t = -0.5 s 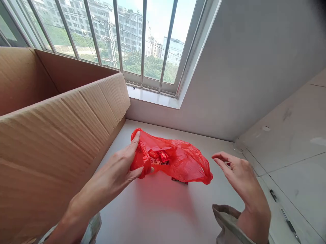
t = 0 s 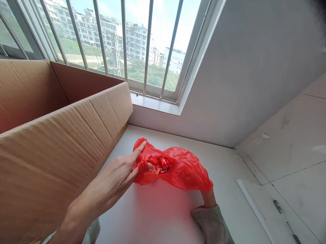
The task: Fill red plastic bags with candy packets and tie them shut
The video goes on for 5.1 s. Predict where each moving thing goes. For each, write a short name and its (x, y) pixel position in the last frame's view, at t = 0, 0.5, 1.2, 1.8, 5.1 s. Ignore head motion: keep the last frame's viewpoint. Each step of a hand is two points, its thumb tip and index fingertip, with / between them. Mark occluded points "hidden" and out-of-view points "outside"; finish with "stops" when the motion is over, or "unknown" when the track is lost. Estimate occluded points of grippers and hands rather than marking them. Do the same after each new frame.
dark red candy packet: (186, 183) (199, 181) (161, 172) hidden hidden
left hand: (140, 167)/(143, 172) (151, 174)/(156, 180) (144, 176)/(156, 165) (122, 140)/(142, 143) unknown

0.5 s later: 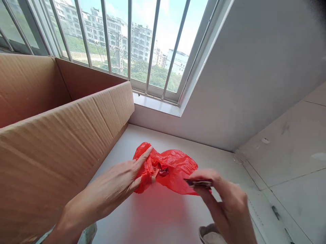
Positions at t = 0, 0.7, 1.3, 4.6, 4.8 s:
red plastic bag with candy: (167, 169) (172, 164) (173, 173) (173, 162) (175, 164)
dark red candy packet: (199, 182) (161, 172) hidden hidden hidden
left hand: (151, 173)/(155, 180) (143, 175)/(156, 165) (124, 138)/(142, 142) unknown
right hand: (181, 182)/(174, 183) (192, 167)/(186, 158) (232, 165)/(236, 147) (219, 158)/(224, 139) (219, 157)/(220, 143)

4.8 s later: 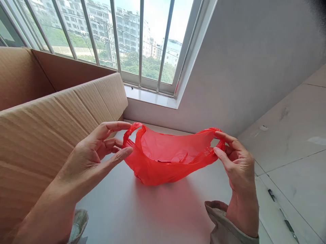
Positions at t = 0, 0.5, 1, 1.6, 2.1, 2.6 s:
red plastic bag with candy: (168, 157) (177, 166) (175, 170) (168, 170) (181, 209) (165, 207)
left hand: (135, 148)/(131, 127) (141, 193)/(147, 151) (142, 212)/(156, 158) (136, 136)/(140, 151) (144, 178)/(142, 169) (136, 186)/(145, 169)
right hand: (215, 147)/(216, 133) (213, 175)/(209, 154) unknown

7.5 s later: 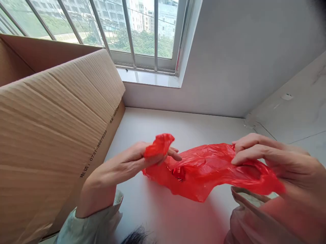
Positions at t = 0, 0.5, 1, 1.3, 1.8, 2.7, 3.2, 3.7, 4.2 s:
red plastic bag with candy: (199, 171) (191, 161) (179, 186) (179, 169) (170, 171) (175, 171) (177, 161) (181, 156) (181, 160)
left hand: (170, 153)/(181, 166) (166, 132)/(158, 132) (206, 178)/(198, 203) (186, 144)/(188, 176) (192, 175)/(189, 170) (174, 151)/(174, 156) (152, 157)/(157, 167) (155, 168)/(159, 177) (149, 172)/(155, 177)

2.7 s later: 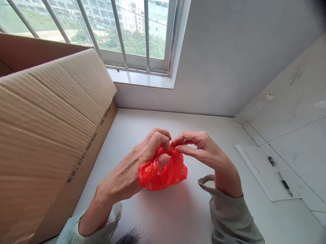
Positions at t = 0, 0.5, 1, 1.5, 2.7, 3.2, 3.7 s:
red plastic bag with candy: (164, 171) (168, 161) (174, 157) (174, 160) (172, 157) (173, 158) (178, 163)
left hand: (163, 151)/(164, 156) (142, 159)/(147, 168) (147, 169)/(150, 178) (141, 174)/(147, 178) (142, 172)/(148, 178) (145, 172)/(151, 177) (153, 184)/(157, 189)
right hand: (176, 148)/(170, 151) (192, 135)/(192, 137) (194, 136)/(193, 136) (191, 140)/(188, 139) (187, 141)/(185, 142) (189, 141)/(187, 143) (192, 144)/(189, 145)

